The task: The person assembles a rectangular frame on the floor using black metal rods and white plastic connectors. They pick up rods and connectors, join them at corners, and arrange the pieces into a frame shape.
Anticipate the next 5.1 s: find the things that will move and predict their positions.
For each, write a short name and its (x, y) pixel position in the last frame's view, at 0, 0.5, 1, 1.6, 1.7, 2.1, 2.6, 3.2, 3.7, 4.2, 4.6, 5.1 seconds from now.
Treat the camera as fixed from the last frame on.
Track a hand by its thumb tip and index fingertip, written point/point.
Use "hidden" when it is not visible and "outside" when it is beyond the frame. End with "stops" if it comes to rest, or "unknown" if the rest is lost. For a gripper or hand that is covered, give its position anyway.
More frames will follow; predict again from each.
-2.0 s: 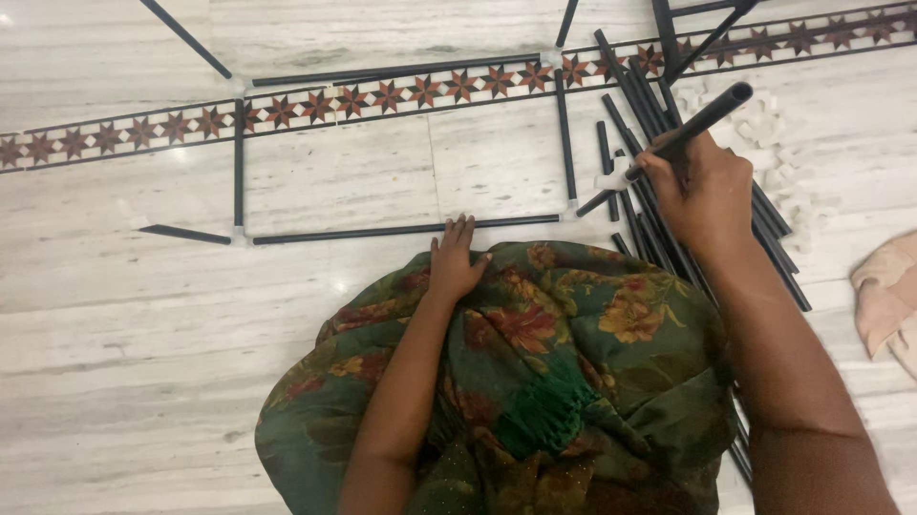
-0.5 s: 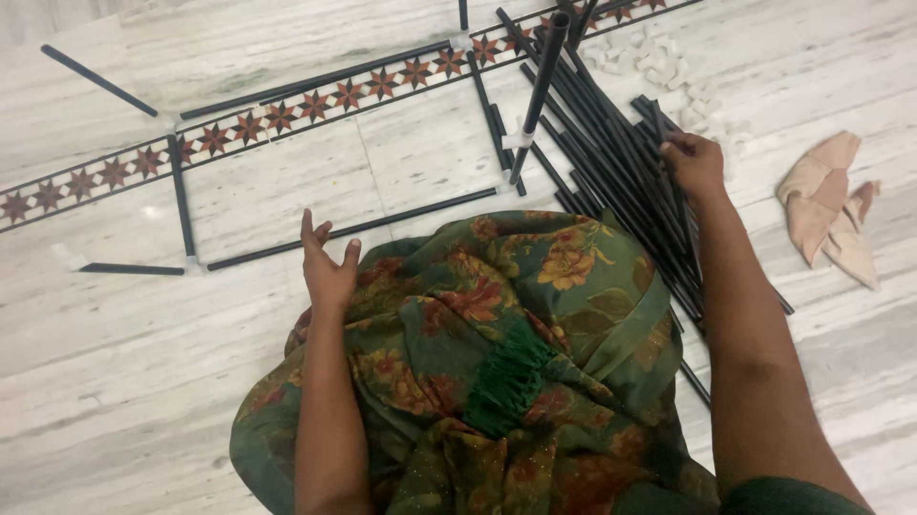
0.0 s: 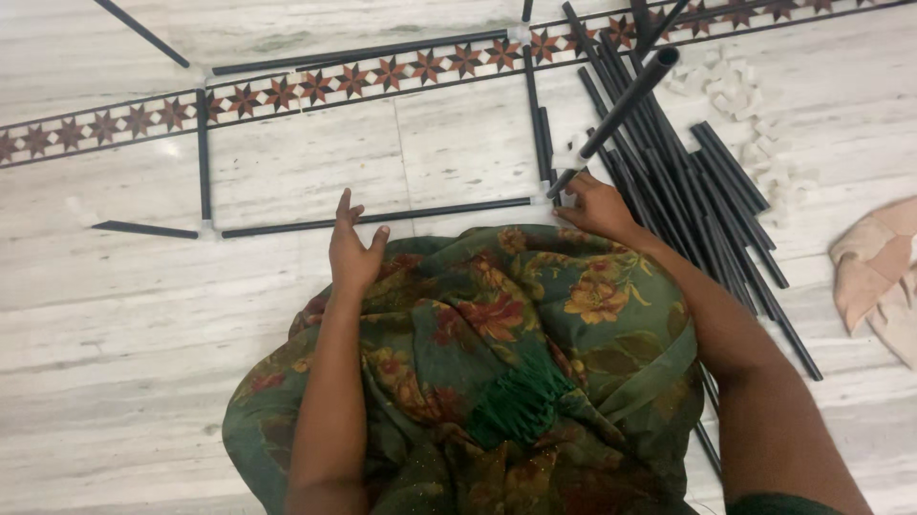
black rod frame with white connectors: (377, 217) (377, 217) (377, 217) (439, 273) (447, 278) (418, 334) (426, 319) (415, 302) (423, 299) (401, 323) (440, 244) (426, 222)
short black rod: (626, 104) (626, 104) (626, 104) hidden hidden hidden hidden hidden hidden (738, 152) (786, 51) (747, 71)
short black rod: (546, 146) (592, 182) (529, 480) (395, 432) (381, 445) (377, 428) (309, 390) outside outside (113, 319) (101, 269) (36, 219)
left hand: (386, 230)/(342, 191) (349, 225)/(308, 200) (240, 219)/(164, 239) (270, 241)/(261, 237) (292, 247)/(274, 244) (284, 263)/(214, 270) (276, 254)/(250, 237) (283, 251)/(270, 230) (284, 249)/(269, 229) (246, 269)/(236, 250) (227, 254)/(184, 247) (243, 248)/(177, 244)
right hand: (559, 212)/(563, 189) (633, 182)/(641, 170) (657, 274)/(663, 257) (508, 240)/(509, 223) (495, 240)/(496, 225) (459, 252)/(454, 231) (422, 248)/(422, 231) (211, 256)/(213, 236) (200, 276)/(201, 250) (428, 242)/(414, 209) (580, 188)/(580, 186) (531, 208)/(533, 199)

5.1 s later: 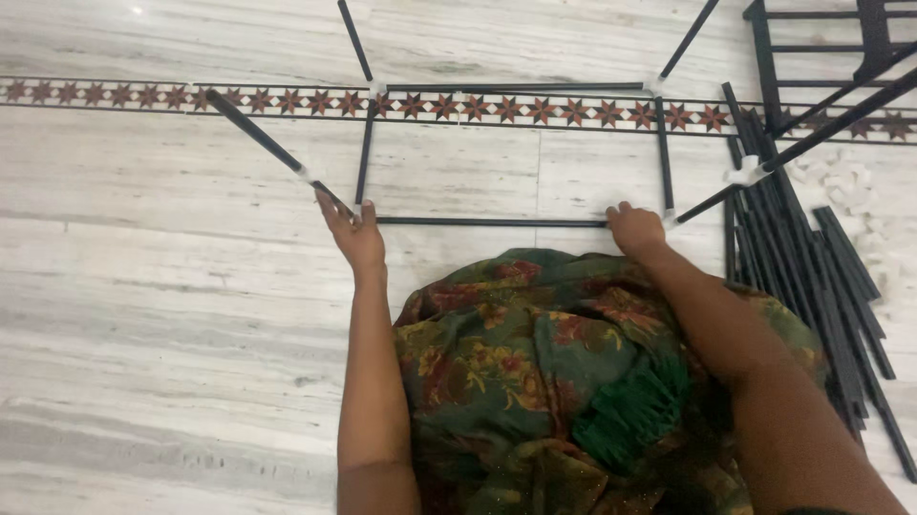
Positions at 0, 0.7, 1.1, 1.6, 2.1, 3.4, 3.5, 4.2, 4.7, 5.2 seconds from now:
black rod frame with white connectors: (513, 222) (398, 187) (395, 190) (463, 198) (448, 208) (570, 225) (580, 228) (572, 245) (566, 223) (553, 212)
short black rod: (842, 123) (571, 113) (565, 124) (717, 113) (679, 95) (815, 86) (830, 90) (862, 94) stops
short black rod: (254, 130) (114, 42) (99, 39) (188, 52) (159, 113) (304, 210) (318, 209) (319, 202) (340, 173) (324, 181)
long black rod: hidden hidden hidden hidden hidden (836, 304) (834, 307) outside (537, 99) (567, 166)
left hand: (370, 203)/(318, 190) (483, 225)/(460, 194) (516, 244)/(506, 211) (499, 241)/(486, 211) (451, 236)/(444, 202) (539, 244)/(547, 206) (522, 237)/(519, 203) (343, 245)/(297, 256) (372, 190)/(362, 184) (353, 185)/(353, 178)
right hand: (612, 225)/(614, 218) (587, 227)/(577, 204) (551, 228)/(545, 203) (645, 219)/(618, 203) (705, 215)/(705, 199) (810, 289)/(826, 290) (816, 288)/(831, 290) outside (580, 133)/(589, 131) (576, 156)/(592, 170)

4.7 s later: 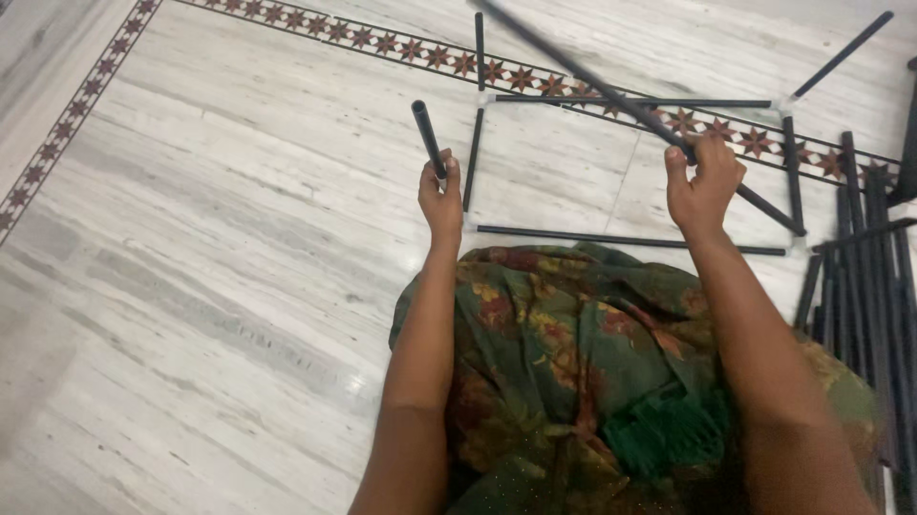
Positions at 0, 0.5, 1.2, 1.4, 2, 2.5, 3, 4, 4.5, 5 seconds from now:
black rod frame with white connectors: (630, 240) (621, 226) (621, 229) (624, 227) (627, 230) (632, 226) (629, 229) (609, 242) (604, 267) (610, 255)
short black rod: (430, 139) (414, 142) (424, 140) (423, 140) (422, 146) (413, 147) (401, 147) (384, 148) (378, 181) (358, 196)
long black rod: (638, 112) (650, 186) (650, 193) (649, 194) (647, 188) (647, 182) (654, 180) (623, 181) (615, 207) (621, 217)
left hand: (454, 161)/(446, 154) (439, 153)/(440, 146) (446, 152)/(451, 149) (447, 150)/(452, 148) (455, 159)/(453, 151) (452, 162)/(451, 154) (443, 162)/(440, 150) (430, 177)/(379, 180) (647, 224)/(638, 189) (634, 218)/(639, 208)
right hand: (672, 155)/(683, 155) (662, 178)/(675, 196) (669, 190)/(679, 205) (667, 191)/(677, 206) (668, 183)/(683, 200) (679, 177)/(695, 187) (646, 186)/(674, 179) (914, 213)/outside (881, 239)/(890, 228) (875, 214)/(876, 208)

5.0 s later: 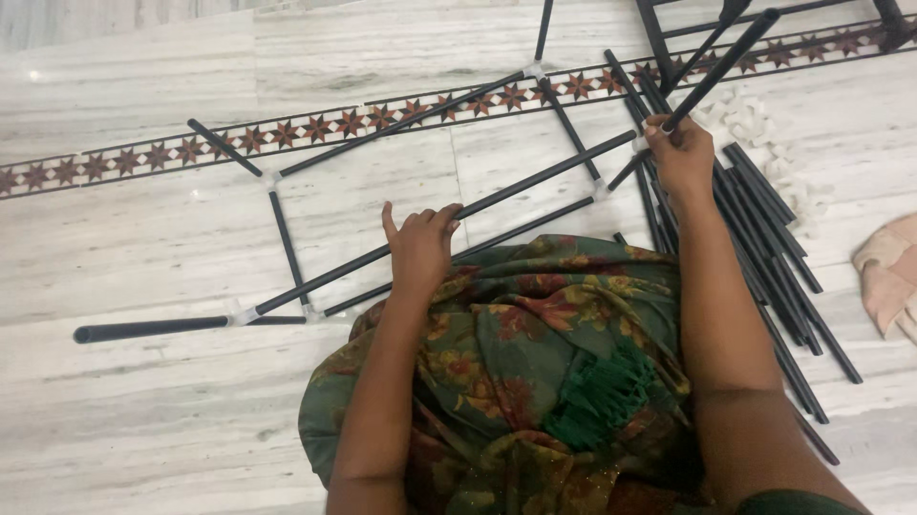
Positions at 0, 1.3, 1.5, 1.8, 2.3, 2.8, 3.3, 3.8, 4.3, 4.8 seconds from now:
black rod frame with white connectors: (461, 255) (455, 249) (455, 250) (456, 249) (452, 243) (436, 237) (437, 233) (434, 227) (431, 238) (374, 254)
short black rod: (721, 70) (721, 60) (720, 60) (714, 63) (700, 60) (683, 57) (662, 81) (662, 65) (675, 78) (574, 154)
short black rod: (152, 328) (140, 317) (140, 319) (144, 317) (136, 300) (127, 253) (150, 230) (142, 229) (122, 218) (13, 163)
long black rod: (447, 220) (442, 218) (442, 219) (443, 219) (434, 215) (422, 201) (430, 193) (426, 186) (416, 197) (338, 206)
left hand: (455, 220)/(456, 207) (448, 217)/(452, 207) (448, 217)/(452, 206) (448, 219)/(454, 207) (444, 214)/(450, 198) (415, 208)/(401, 183) (177, 283)/(180, 241) (182, 274)/(190, 234) (196, 276)/(178, 261) (377, 255)/(333, 235)
right hand: (649, 129)/(648, 122) (645, 123)/(644, 118) (644, 123)/(643, 120) (642, 124)/(641, 120) (631, 121)/(635, 109) (622, 122)/(637, 100) (616, 131)/(624, 106) (623, 129)/(625, 101) (611, 154)/(620, 120) (531, 225)/(555, 188)

